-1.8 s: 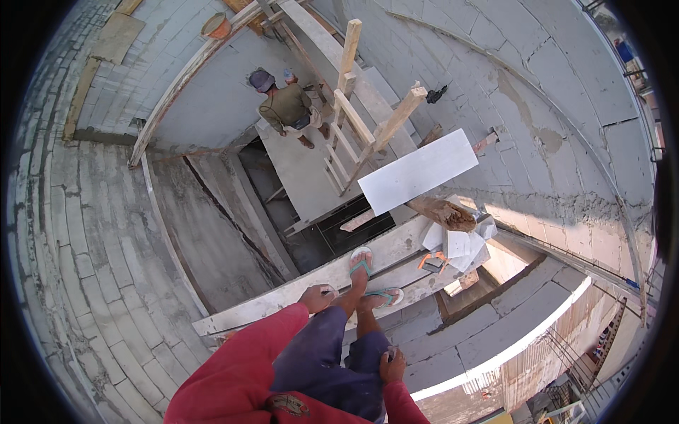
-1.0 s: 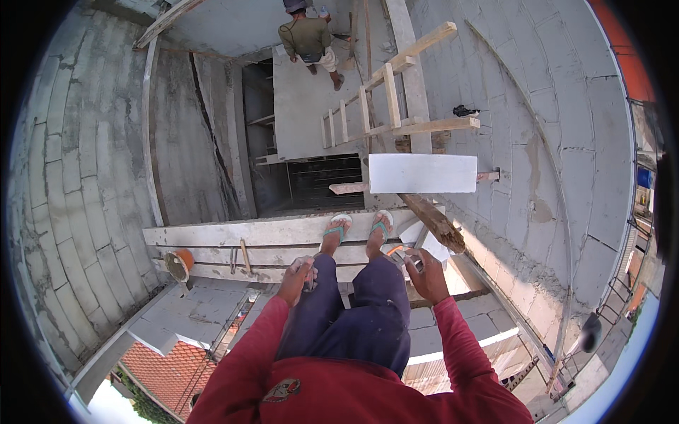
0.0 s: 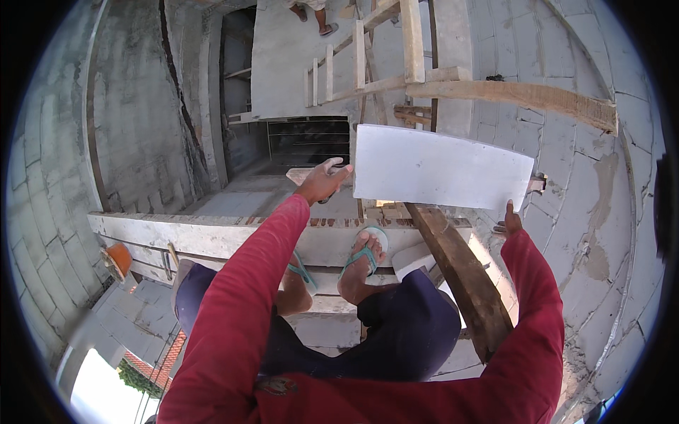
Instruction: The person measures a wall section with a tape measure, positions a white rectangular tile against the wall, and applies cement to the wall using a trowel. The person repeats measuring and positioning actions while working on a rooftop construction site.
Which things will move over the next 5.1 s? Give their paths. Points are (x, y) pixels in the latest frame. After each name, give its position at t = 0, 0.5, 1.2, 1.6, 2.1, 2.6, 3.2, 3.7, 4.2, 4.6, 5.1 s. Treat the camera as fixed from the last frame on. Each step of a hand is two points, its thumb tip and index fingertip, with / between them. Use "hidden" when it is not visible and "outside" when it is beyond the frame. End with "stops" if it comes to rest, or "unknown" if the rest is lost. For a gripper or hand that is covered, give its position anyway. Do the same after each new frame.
white rectangular block: (441, 169) (442, 163) (444, 164) (417, 159) (257, 194) (172, 315) (171, 362) (137, 328) (208, 221) (223, 225) (224, 251)
tape measure: (333, 173) (348, 166) (324, 166) (307, 166) (157, 249) (138, 390) (158, 394) (132, 360) (236, 318) (261, 315) (284, 321)
left hand: (353, 169)/(340, 164) (368, 163)/(354, 157) (377, 170)/(363, 154) (334, 183)/(325, 163) (170, 263)/(172, 232) (140, 383)/(135, 373) (162, 385)/(153, 387) (136, 351)/(116, 342) (213, 294)/(223, 296) (242, 295)/(256, 298) (262, 306)/(276, 311)
right hand: (510, 200)/(507, 215) (530, 161)/(533, 171) (530, 155)/(530, 166) (530, 134)/(522, 140) (435, 122)/(425, 129) (208, 206)/(226, 206) (156, 337)/(161, 310) (132, 363)/(118, 307) (178, 180)/(184, 148) (215, 154)/(221, 148) (206, 187)/(211, 174)

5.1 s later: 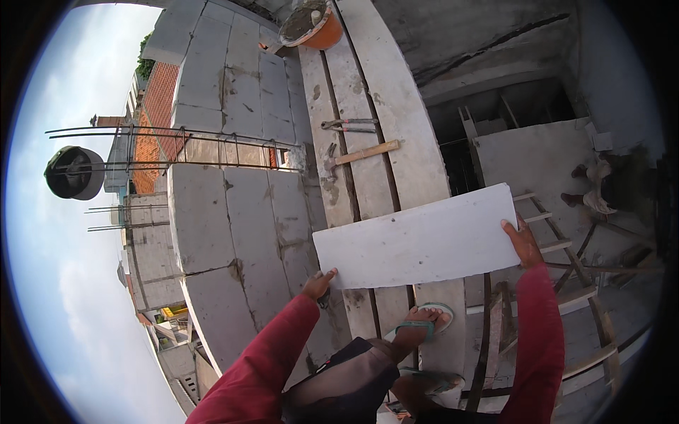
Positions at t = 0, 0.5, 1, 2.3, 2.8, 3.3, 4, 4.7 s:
white rectangular block: (418, 241) (256, 30) stops
cement trowel: (315, 17) (315, 17) (315, 17) (315, 17) (324, 26) (300, 19) (294, 24) (201, 8)
tape measure: (323, 298) (320, 334) (260, 396) (146, 103) (247, 68) (296, 68) (293, 70) (226, 37)
left hand: (334, 270)/(325, 277) (334, 309)/(324, 301) (269, 396)/(280, 390) (149, 90)/(159, 97) (253, 58)/(258, 64) (294, 58)/(301, 66) (291, 63)/(298, 70) (231, 29)/(236, 40)
right hand: (503, 222)/(506, 209) (513, 242)/(535, 227) (563, 363)/(588, 346) outside (337, 34)/(339, 30) (319, 13)/(330, 10) (304, 23)/(314, 33) (202, 13)/(212, 9)

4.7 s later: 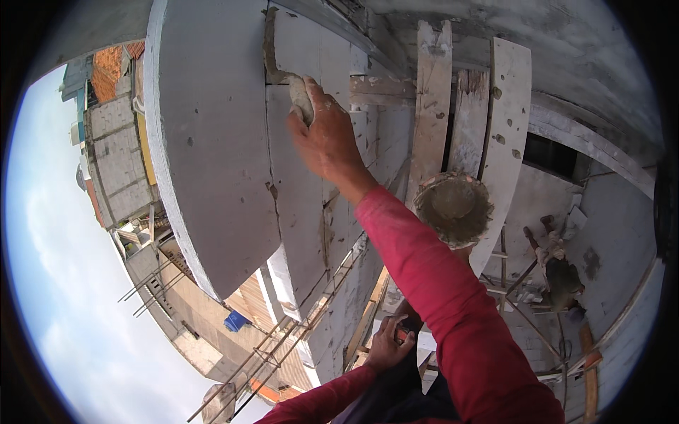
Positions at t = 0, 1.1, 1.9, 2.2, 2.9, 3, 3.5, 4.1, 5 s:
cement trowel: (280, 72) (293, 138) (294, 74) (287, 100) (295, 83) (292, 97) (280, 69) (296, 71) (319, 102)
right hand: (294, 115)/(311, 81) (330, 182)/(331, 144) (316, 113)/(325, 89) (305, 142)/(319, 110) (317, 119)/(328, 92) (320, 134)/(329, 108) (300, 107)/(314, 74) (318, 101)/(327, 83) (347, 137)/(356, 109)

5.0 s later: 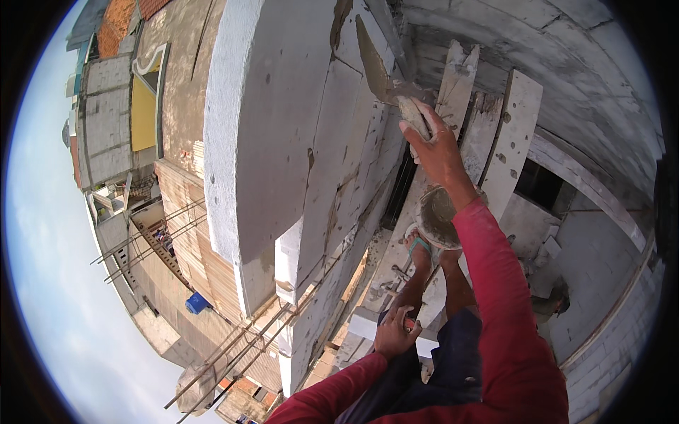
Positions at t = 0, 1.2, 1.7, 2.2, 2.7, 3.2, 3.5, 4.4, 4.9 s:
cement trowel: (384, 85) (369, 50) (327, 135) (351, 47) (361, 45) (334, 106) (348, 93) (457, 223) (454, 222)
tape measure: (410, 323) (413, 324) (407, 323) (404, 322) (406, 325) (411, 326) (410, 328) (373, 311) (370, 337)
left hand: (418, 323)/(411, 307) (423, 324)/(414, 308) (417, 326)/(407, 309) (414, 327)/(406, 310) (415, 325)/(407, 310) (420, 326)/(411, 310) (419, 327)/(411, 311) (380, 314)/(379, 302) (373, 331)/(373, 320)
right hand: (401, 122)/(407, 101) (378, 86)/(389, 67) (342, 185)/(356, 154) (361, 95)/(377, 78) (375, 78)/(385, 62) (347, 154)/(361, 132) (359, 140)/(373, 115) (457, 259)/(465, 241) (452, 248)/(463, 239)

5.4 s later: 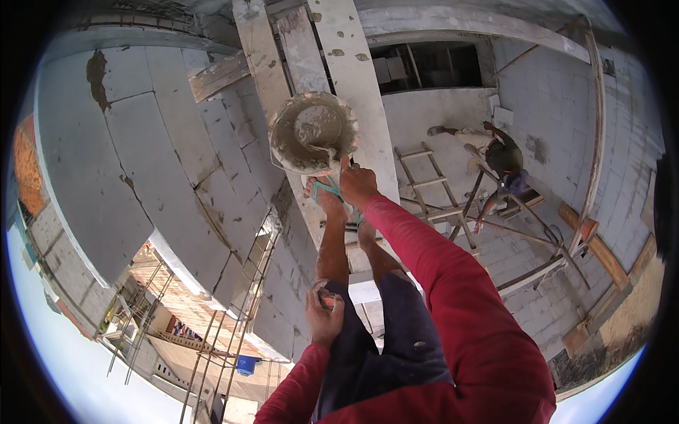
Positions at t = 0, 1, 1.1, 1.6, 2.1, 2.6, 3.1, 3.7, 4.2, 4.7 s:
tape measure: (327, 299) (317, 291) (317, 291) (320, 293) (321, 292) (318, 294) (312, 292) (325, 298) (338, 312) (336, 296)
left hand: (337, 298)/(325, 289) (326, 288)/(316, 276) (326, 288)/(316, 277) (328, 290)/(319, 279) (329, 289)/(320, 279) (325, 290)/(320, 280) (324, 290)/(309, 273) (338, 298)/(325, 280) (351, 315)/(342, 293) (349, 300)/(342, 278)
right hand: (348, 183)/(346, 167) (356, 200)/(356, 171) (355, 202)/(356, 173) (354, 208)/(355, 182) (353, 203)/(355, 177) (344, 197)/(349, 167) (346, 190)/(355, 169) (406, 289)/(405, 278) (386, 304)/(394, 289) (383, 306)/(394, 292)

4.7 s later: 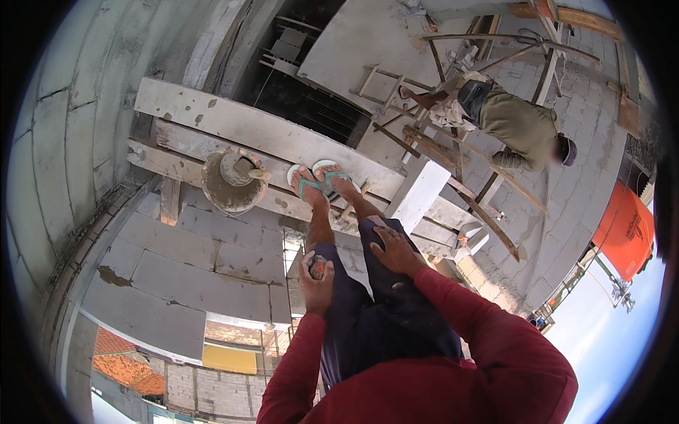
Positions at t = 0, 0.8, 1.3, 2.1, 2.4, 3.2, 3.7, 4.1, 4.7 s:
tape measure: (317, 268) (297, 265) (352, 294) (468, 311) (458, 324) (388, 343) (357, 318) (333, 322) (326, 321)
left hand: (329, 264)/(313, 253) (288, 261)/(284, 250) (346, 296)/(337, 287) (484, 314)/(471, 303) (474, 324)/(460, 316) (387, 336)/(384, 333) (352, 318)/(350, 315) (327, 321)/(326, 317) (322, 321)/(322, 318)
right hand: (372, 245)/(377, 226) (440, 282)/(445, 269) (462, 256)/(464, 244) (475, 300)/(469, 291) (466, 314)/(467, 302) (436, 269)/(429, 247) (471, 211)/(468, 199) (467, 211)/(464, 199) (466, 214)/(463, 204)

